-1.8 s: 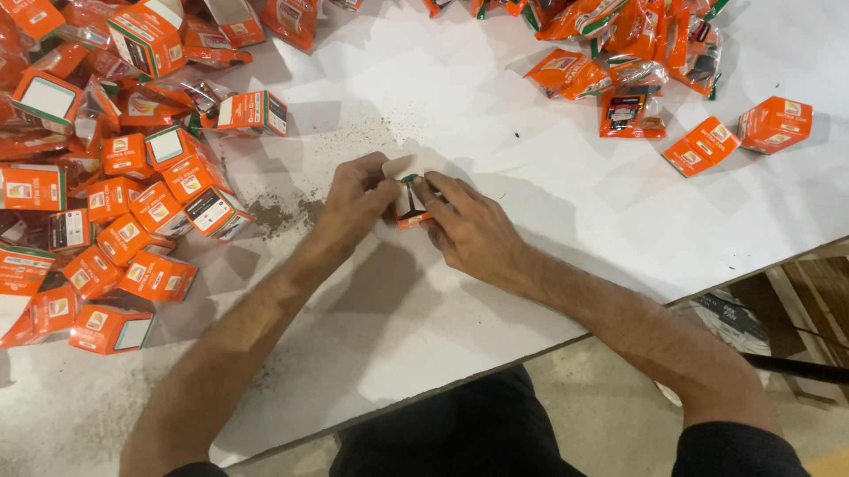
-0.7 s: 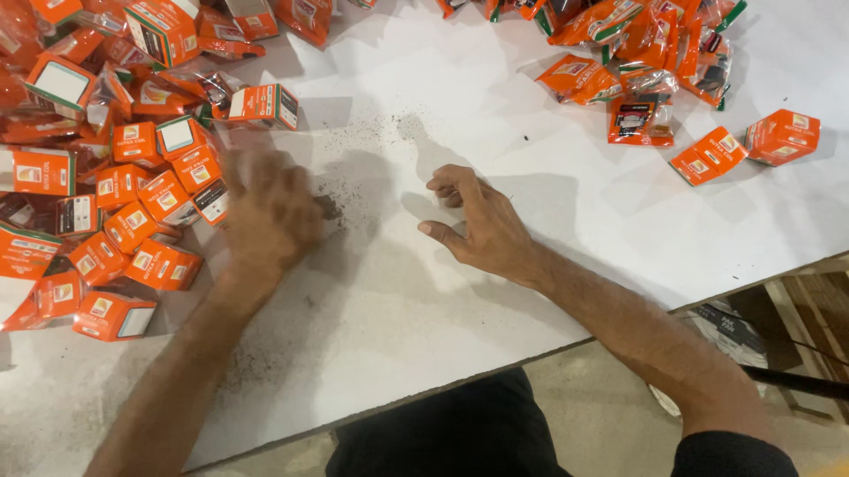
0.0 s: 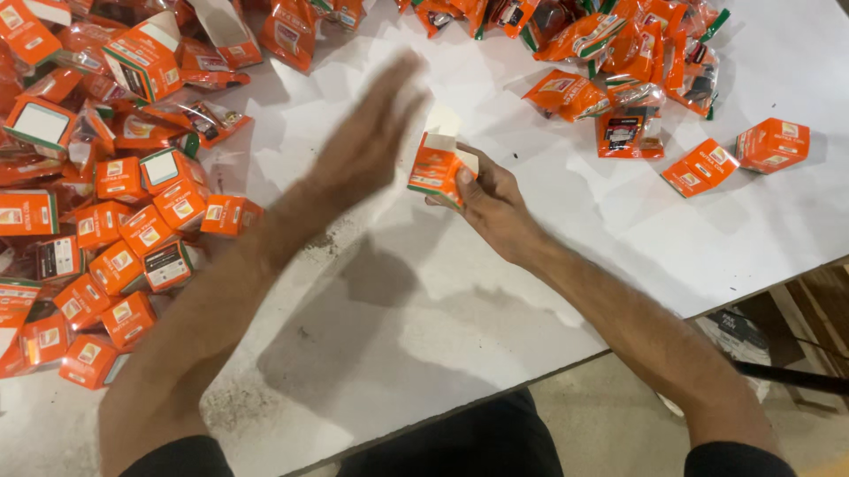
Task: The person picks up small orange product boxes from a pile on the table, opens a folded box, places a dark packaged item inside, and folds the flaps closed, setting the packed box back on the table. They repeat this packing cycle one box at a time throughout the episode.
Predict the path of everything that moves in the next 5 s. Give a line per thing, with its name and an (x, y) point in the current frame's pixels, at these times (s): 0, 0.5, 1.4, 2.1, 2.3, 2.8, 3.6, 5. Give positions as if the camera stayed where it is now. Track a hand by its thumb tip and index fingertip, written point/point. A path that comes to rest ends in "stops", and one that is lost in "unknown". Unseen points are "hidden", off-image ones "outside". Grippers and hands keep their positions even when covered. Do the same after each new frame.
small orange box: (442, 170) (422, 210) (417, 217) (407, 217) (405, 217) (415, 224) (268, 221) (133, 239)
small orange box: (232, 36) (232, 36) (232, 36) (232, 36) (232, 36) (232, 36) (232, 36) (424, 203)
orange plastic packet: hidden (356, 106) (410, 211) (402, 213) (402, 216) hidden hidden hidden
small orange box: (171, 264) (171, 264) (171, 264) (171, 264) (171, 264) (171, 264) (152, 268) (23, 305)
left hand: (385, 122)/(412, 86) (356, 109)/(342, 89) (412, 226)/(401, 226) (403, 212)/(400, 203) (384, 210)/(389, 206) (404, 241)/(407, 218) (291, 219)/(258, 190) (296, 154)/(316, 123)
right hand: (460, 176)/(438, 157) (421, 244)/(417, 192) (417, 252)/(422, 204) (419, 245)/(410, 198) (422, 249)/(409, 202) (420, 243)/(435, 207) (422, 240)/(435, 180) (423, 229)/(425, 184)

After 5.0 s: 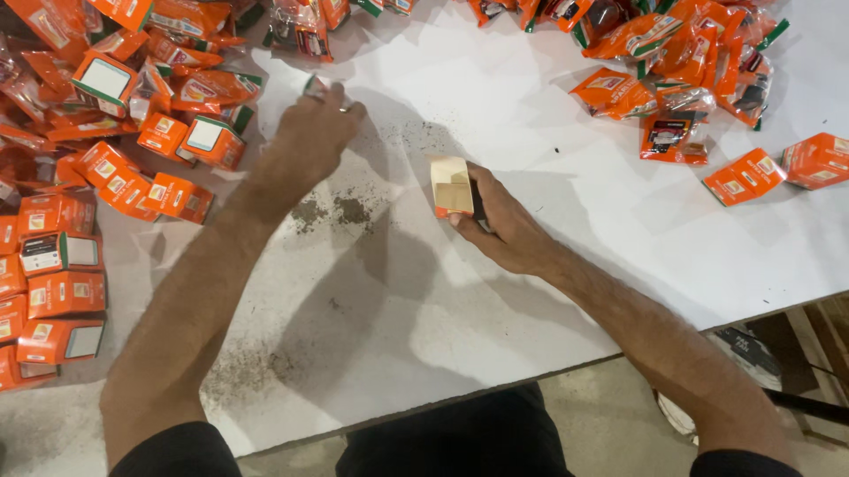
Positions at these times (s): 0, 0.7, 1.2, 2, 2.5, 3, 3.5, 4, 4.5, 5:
small orange box: (454, 192) (454, 196) (450, 204) (438, 205) (442, 210) (451, 208) (445, 207) (451, 209) stops
orange plastic packet: (318, 90) (445, 191) (446, 203) (436, 205) hidden hidden hidden hidden hidden hidden
left hand: (331, 134)/(353, 105) (455, 223)/(446, 189) (445, 203)/(433, 177) (419, 196)/(426, 194) (430, 223)/(443, 198) (437, 224)/(438, 216) (417, 232)/(431, 212) (414, 222)/(437, 205) (410, 213)/(434, 202) (425, 226)/(438, 211)
right hand: (452, 217)/(457, 173) (444, 233)/(452, 190) (439, 238)/(450, 184) (448, 239)/(439, 191) (445, 233)/(462, 205) (444, 231)/(465, 197) (445, 231)/(458, 197) (445, 234)/(452, 199) stops

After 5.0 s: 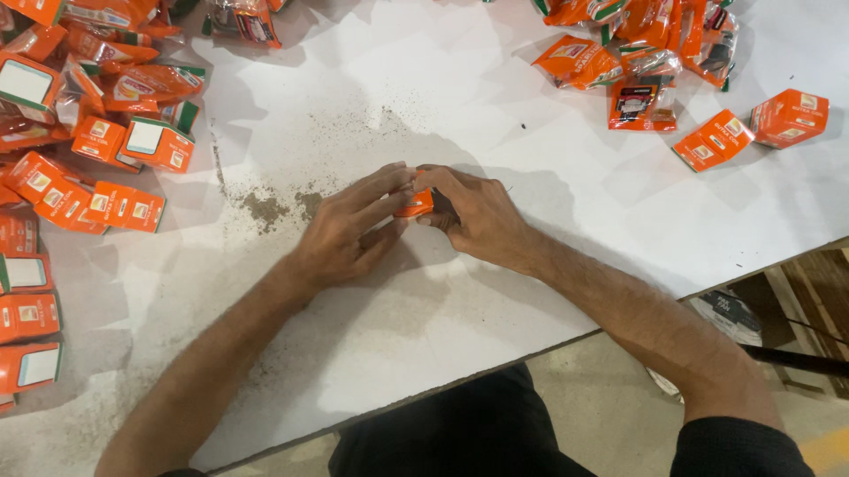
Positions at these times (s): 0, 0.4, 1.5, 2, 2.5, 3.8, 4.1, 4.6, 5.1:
small orange box: (418, 200) (421, 202) hidden hidden (150, 217) stops
orange plastic packet: hidden hidden hidden hidden hidden (395, 237) (403, 217) stops
left hand: (397, 214)/(409, 198) (401, 224)/(403, 216) (197, 159)/(160, 146) outside outside (401, 233)/(378, 238) (403, 235)/(394, 196) (411, 207)/(394, 182) (397, 203)/(385, 201)
right hand: (417, 218)/(419, 184) (418, 218)/(421, 183) (417, 210)/(430, 140) (420, 216)/(426, 148) (423, 215)/(459, 115) (424, 231)/(411, 166) (430, 238)/(415, 170) (423, 244)/(416, 165) (422, 244)/(426, 162)

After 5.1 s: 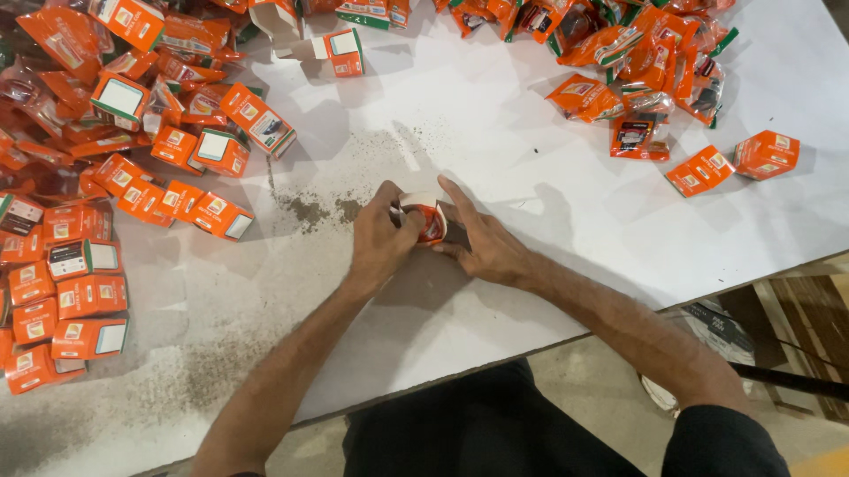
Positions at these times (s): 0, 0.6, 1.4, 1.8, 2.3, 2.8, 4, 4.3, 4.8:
small orange box: (424, 220) (421, 226) (438, 232) (359, 228) (251, 222) stops
small orange box: (257, 121) (257, 121) (257, 121) (257, 121) (413, 171) (444, 205) (445, 230) (438, 220) (452, 236)
orange plastic packet: hidden hidden hidden hidden hidden hidden (431, 220) (343, 161) (439, 226)
left hand: (417, 213)/(405, 211) (402, 223)/(406, 227) (423, 256)/(427, 240) (380, 254)/(375, 231) (410, 193)/(394, 161) (372, 43)/outside (416, 237)/(433, 202) (335, 184)/(324, 163) (422, 243)/(435, 227)
right hand: (438, 252)/(446, 178) (444, 255)/(426, 221) (454, 261)/(447, 212) (444, 267)/(453, 195) (427, 243)/(451, 169) (446, 233)/(448, 183) (446, 250)/(438, 202) (428, 247)/(449, 200) (447, 249)/(442, 211)

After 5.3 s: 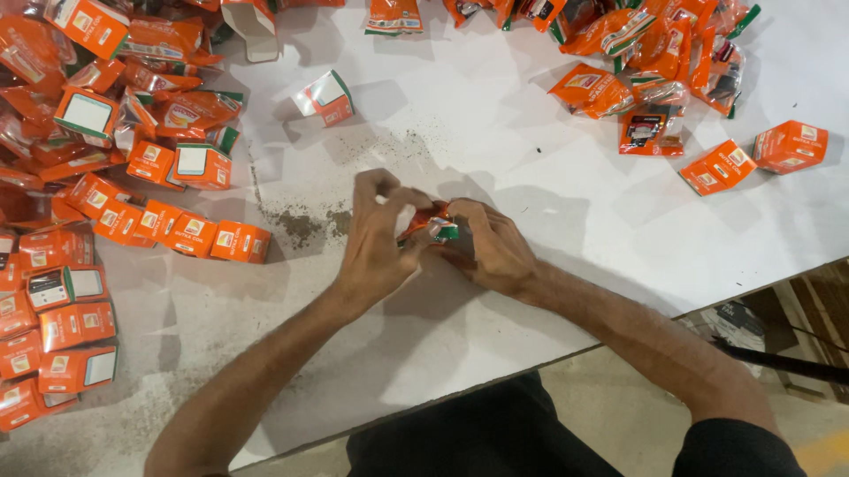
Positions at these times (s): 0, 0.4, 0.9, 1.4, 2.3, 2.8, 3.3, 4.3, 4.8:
small orange box: (435, 228) (422, 221) (424, 220) (424, 224) (438, 228) (439, 238) (232, 198) stops
small orange box: (328, 99) (328, 99) (328, 99) (328, 99) (328, 99) (328, 99) (328, 99) (456, 196) (450, 214)
orange plastic packet: (432, 228) (417, 217) (419, 217) (421, 228) hidden hidden hidden hidden hidden
orange plastic packet: (394, 16) (394, 16) (394, 16) (394, 16) (394, 16) (394, 16) (394, 16) (391, 132) (435, 210)
left hand: (432, 228)/(415, 196) (424, 216)/(422, 205) (426, 224)/(415, 205) (411, 222)/(418, 212) (422, 251)/(426, 236) (422, 260)/(436, 241) (338, 121)/(325, 73) (392, 165)/(394, 156) (433, 230)/(438, 216)
right hand: (439, 254)/(451, 209) (439, 253)/(449, 209) (446, 254)/(441, 209) (445, 252)/(427, 214) (463, 251)/(455, 223) (449, 253)/(449, 223) (430, 240)/(440, 180) (445, 236)/(456, 193) (439, 246)/(451, 209)

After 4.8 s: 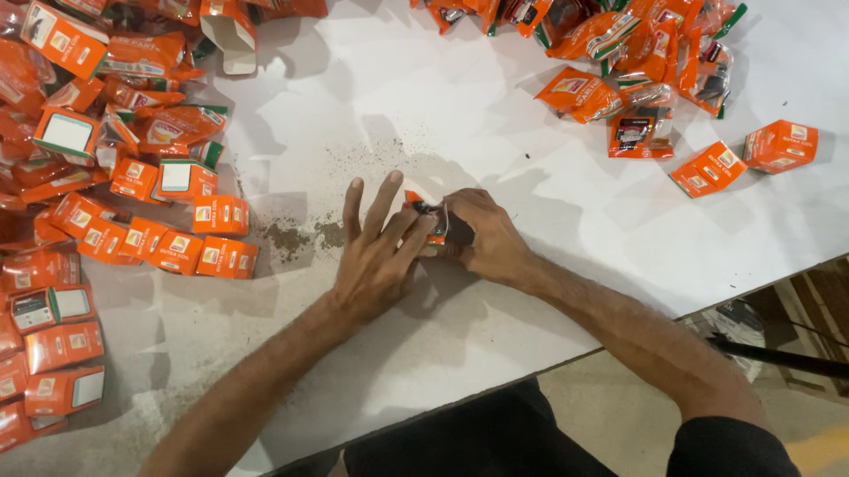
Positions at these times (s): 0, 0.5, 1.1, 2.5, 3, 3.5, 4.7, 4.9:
small orange box: (436, 225) (422, 217) (425, 219) (239, 222) stops
small orange box: (229, 33) (229, 33) (229, 33) (229, 33) (402, 109) (433, 193) (421, 217) (417, 214)
orange plastic packet: hidden hidden hidden hidden hidden outside (419, 218) (416, 216)
small orange box: hidden hidden hidden hidden hidden (340, 23) (398, 78) (398, 78)
left hand: (425, 238)/(429, 223) (423, 204)/(412, 210) (424, 214)/(416, 210) (273, 102)/(255, 94) (343, 129)/(372, 99) (317, 29)/outside (414, 219)/(395, 185) (421, 212)/(415, 208)
right hand: (432, 253)/(442, 215) (431, 248)/(450, 191) (435, 249)/(439, 223) (427, 242)/(445, 182) (449, 211)/(485, 144) (432, 225)/(439, 174) (422, 255)/(425, 203) (426, 249)/(441, 195)

